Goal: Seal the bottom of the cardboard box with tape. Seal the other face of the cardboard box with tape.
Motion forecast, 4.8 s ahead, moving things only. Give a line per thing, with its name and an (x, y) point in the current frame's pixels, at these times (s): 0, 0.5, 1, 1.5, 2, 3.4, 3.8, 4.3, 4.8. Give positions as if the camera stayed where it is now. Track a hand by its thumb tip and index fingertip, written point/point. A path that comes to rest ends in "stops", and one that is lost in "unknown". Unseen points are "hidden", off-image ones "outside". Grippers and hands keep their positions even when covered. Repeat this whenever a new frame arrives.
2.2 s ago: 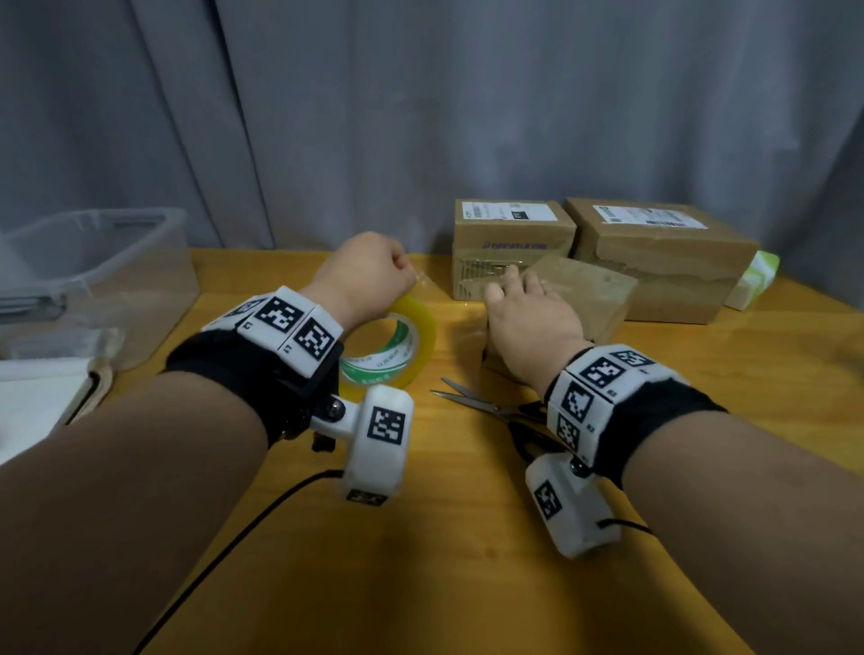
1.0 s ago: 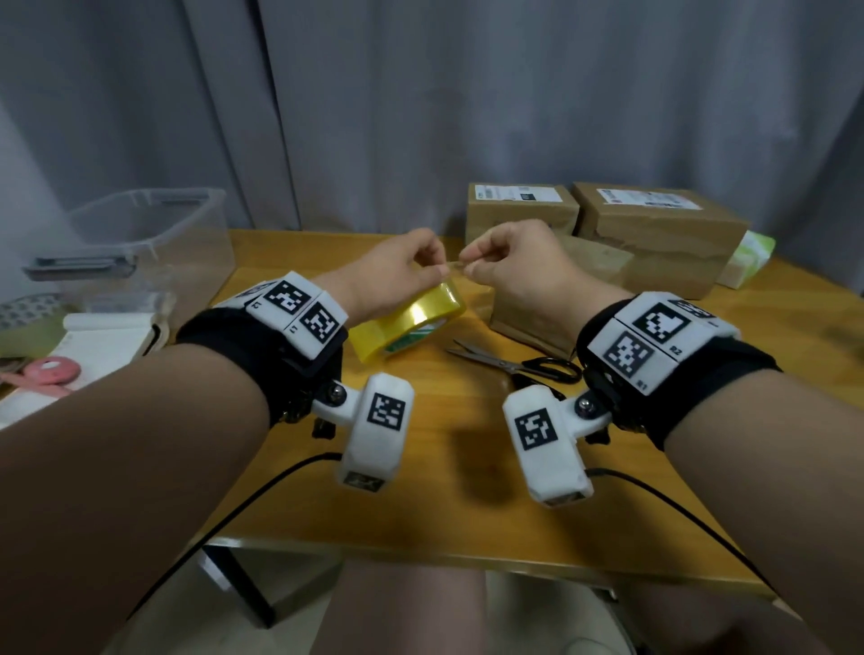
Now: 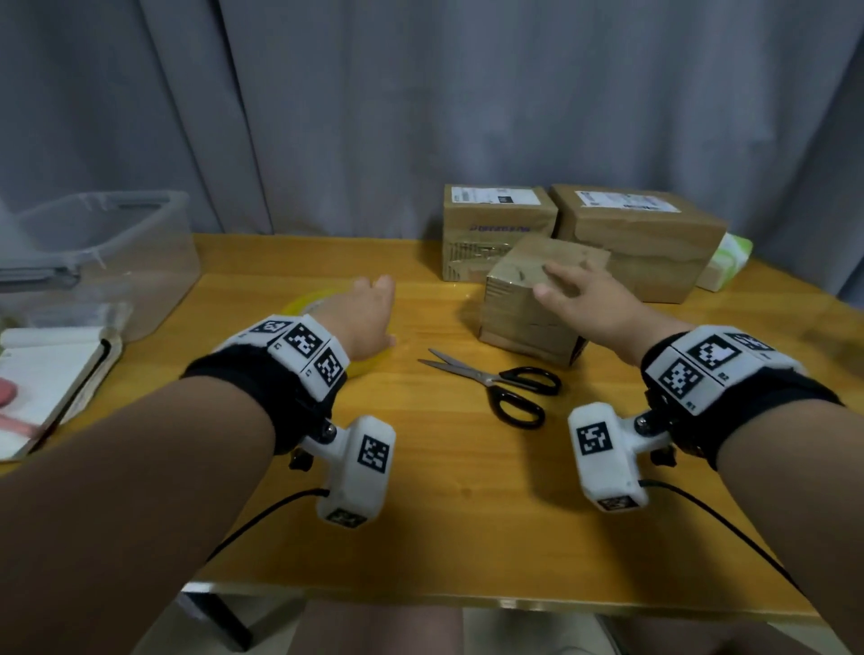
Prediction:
yellowish roll of packing tape: (321, 313) (326, 315) (326, 315) (326, 315) (326, 315) (398, 258) (524, 137) (555, 151) (525, 210)
small cardboard box with white label: (540, 298) (538, 289) (527, 284) (504, 279) (498, 284) (503, 272) stops
left hand: (395, 338)/(383, 305) (546, 309)/(520, 270) (522, 268)/(493, 248) (472, 231)/(473, 246) (469, 235)/(478, 230) (375, 159)/(372, 171) (426, 68)/(429, 87) (388, 130)/(394, 144) (397, 249)/(402, 256)
right hand: (533, 282)/(543, 266) (580, 261)/(565, 252) (573, 241)/(571, 254) (545, 230)/(556, 228) (523, 237)/(519, 224) (346, 269)/(401, 178) (528, 108)/(568, 20) (504, 82)/(543, 102) (453, 180)/(481, 154)

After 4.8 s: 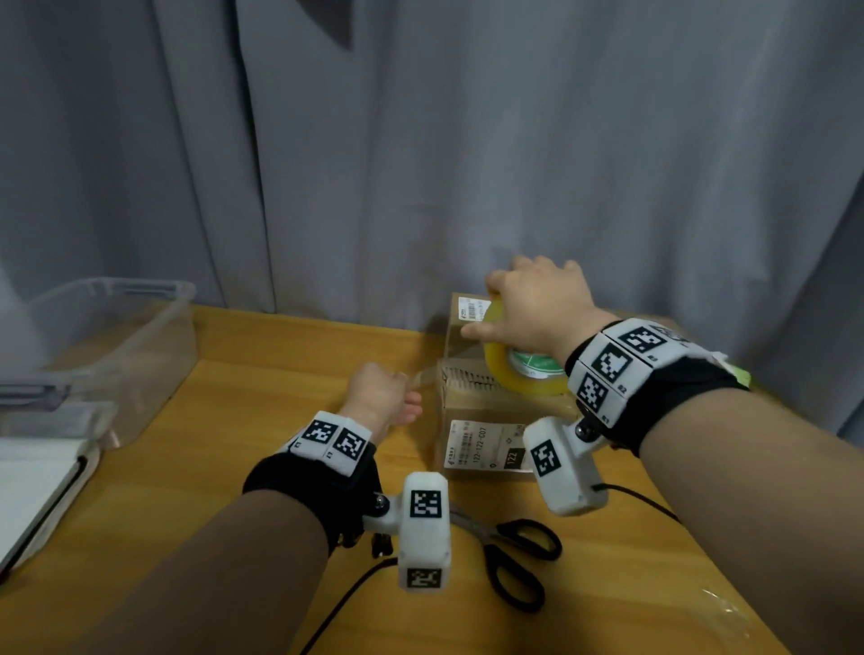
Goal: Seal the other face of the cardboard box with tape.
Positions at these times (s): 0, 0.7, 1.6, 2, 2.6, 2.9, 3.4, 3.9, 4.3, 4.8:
yellowish roll of packing tape: (532, 351) (524, 356) (543, 332) (600, 380) (600, 416) (600, 421) (596, 425) (594, 428) (586, 428) (573, 320)
small cardboard box with white label: (497, 419) (499, 424) (487, 417) (489, 418) (490, 417) (491, 422) (491, 425) (491, 417) (502, 420) (492, 390)
left hand: (400, 373)/(405, 380) (448, 330)/(457, 355) (461, 423)/(451, 356) (460, 426)/(454, 361) (462, 429)/(450, 352) (490, 437)/(452, 348) (479, 418)/(483, 373) (510, 411)/(503, 366) (539, 444)/(546, 357) (529, 390)/(499, 308)
right hand: (463, 324)/(492, 295) (479, 300)/(490, 281) (505, 274)/(544, 289) (553, 335)/(585, 341) (548, 383)/(574, 379) (540, 385)/(565, 383) (542, 386)/(572, 388) (540, 385)/(574, 391) (551, 381)/(578, 380) (591, 304)/(593, 253)

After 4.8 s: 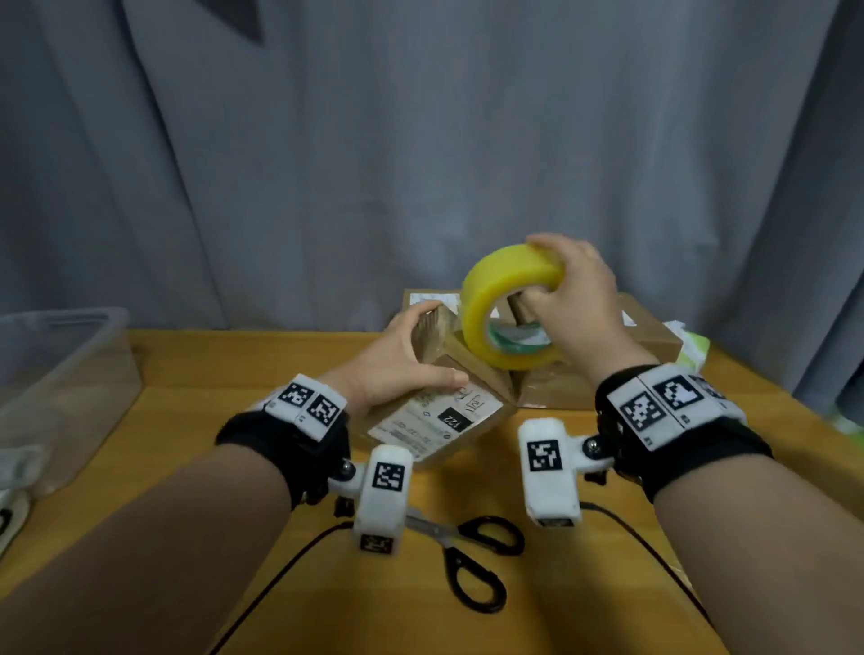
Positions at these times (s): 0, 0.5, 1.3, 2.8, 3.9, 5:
yellowish roll of packing tape: (518, 307) (394, 298) (492, 386) (377, 329) (460, 336) (510, 425)
small cardboard box with white label: (435, 389) (400, 402) (394, 399) (407, 413) (414, 415) (424, 415)
left hand: (473, 384)/(441, 301) (398, 367)/(380, 334) (380, 369)/(370, 323) (383, 423)/(368, 357) (429, 419)/(402, 347) (473, 432)/(468, 359)
right hand: (530, 288)/(528, 236) (415, 267)/(350, 226) (489, 347)/(440, 326) (399, 301)/(348, 263) (453, 294)/(410, 262) (495, 397)/(471, 357)

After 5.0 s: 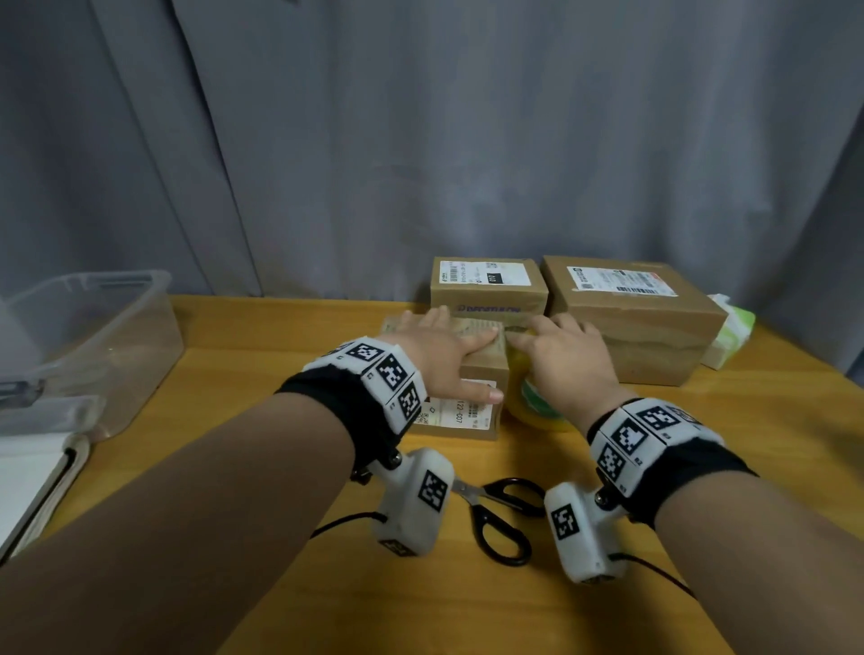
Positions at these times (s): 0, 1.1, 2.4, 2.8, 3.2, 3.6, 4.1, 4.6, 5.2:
yellowish roll of packing tape: (539, 392) (471, 252) (524, 348) (518, 342) (479, 267) (473, 297) (486, 308) (554, 310) (545, 383)
small cardboard box with white label: (452, 378) (451, 358) (429, 364) (433, 360) (461, 366) (429, 379) (429, 376) (435, 376) (444, 378)
left hand: (502, 396)/(498, 325) (463, 320)/(427, 275) (425, 328)/(428, 293) (497, 373)/(480, 287) (467, 331)/(435, 289) (403, 370)/(384, 324) (424, 373)/(403, 322) (442, 386)/(420, 318) (476, 399)/(466, 331)
right hand: (525, 364)/(501, 323) (505, 216)/(459, 170) (533, 302)/(489, 278) (526, 308)/(485, 279) (505, 240)/(476, 184) (453, 274)/(416, 243) (458, 267)/(424, 276) (521, 278)/(477, 271) (546, 370)/(511, 327)

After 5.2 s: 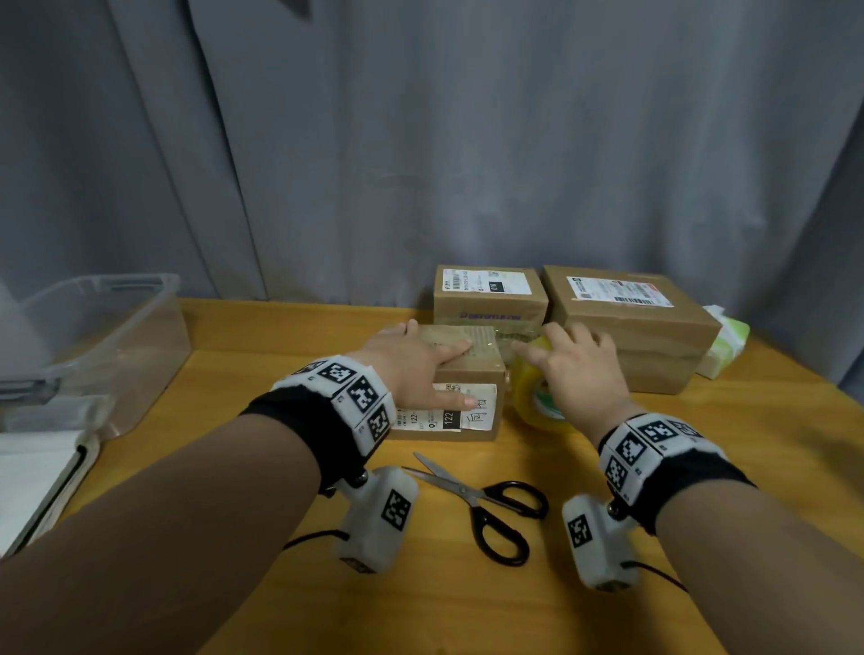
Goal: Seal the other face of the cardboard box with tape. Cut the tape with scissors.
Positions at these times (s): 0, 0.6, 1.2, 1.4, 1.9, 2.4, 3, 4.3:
yellowish roll of packing tape: (544, 389) (559, 389) (513, 416) (480, 425) (318, 436) (354, 413) (338, 430) (350, 422)
small cardboard box with white label: (447, 382) (445, 379) (431, 363) (419, 361) (394, 363) (454, 393) (450, 394) (457, 407)
black-handled scissors: (473, 496) (473, 496) (473, 496) (473, 496) (473, 496) (473, 496) (473, 496) (489, 451)
left hand: (478, 403)/(468, 337) (497, 380)/(498, 337) (451, 368)/(472, 356) (444, 339)/(424, 392) (341, 355)/(330, 391) (392, 345)/(367, 375) (376, 364)/(351, 381) (377, 370)/(371, 378)
right hand: (545, 377)/(511, 335) (555, 374)/(551, 332) (481, 390)/(501, 348) (447, 386)/(468, 385) (397, 341)/(393, 322) (414, 337)/(423, 338) (404, 357)/(427, 346) (487, 481)/(486, 450)

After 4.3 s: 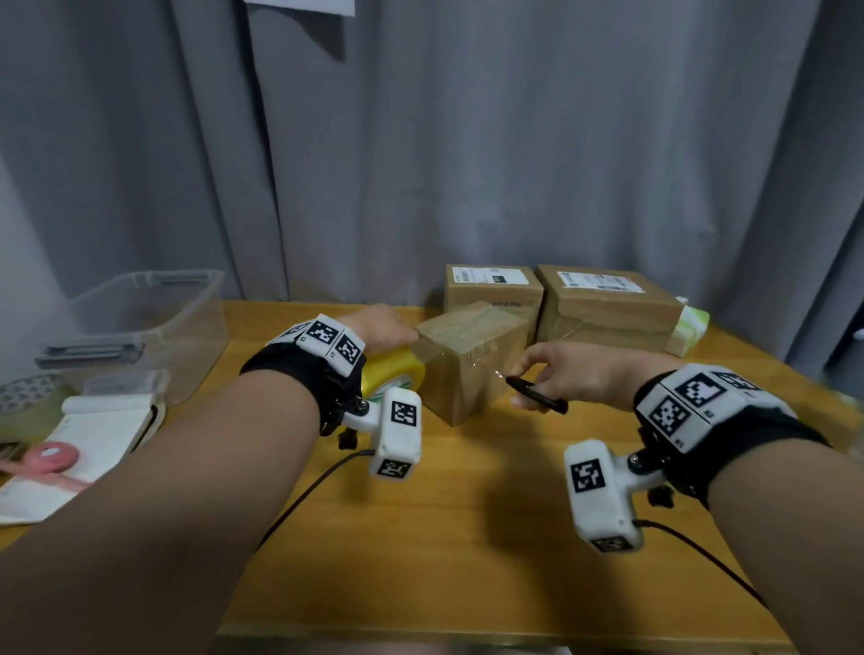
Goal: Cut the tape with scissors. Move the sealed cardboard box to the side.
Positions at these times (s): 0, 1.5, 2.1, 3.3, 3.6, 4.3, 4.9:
yellowish roll of packing tape: (391, 375) (385, 380) (371, 405) (375, 412) (377, 415) (345, 420) hidden
black-handled scissors: (510, 381) (474, 366) (483, 433) stops
left hand: (415, 331)/(406, 341) (416, 341)/(411, 349) (405, 347)/(399, 350) (407, 370)/(408, 369) (413, 377)/(412, 376) (391, 403)/(383, 383) (441, 316)/(439, 334)
right hand: (510, 403)/(506, 385) (451, 379)/(480, 395) (446, 355)/(445, 346) (419, 378)/(413, 366) (418, 381)/(418, 375) (495, 337)/(499, 349) (498, 314)/(511, 317)

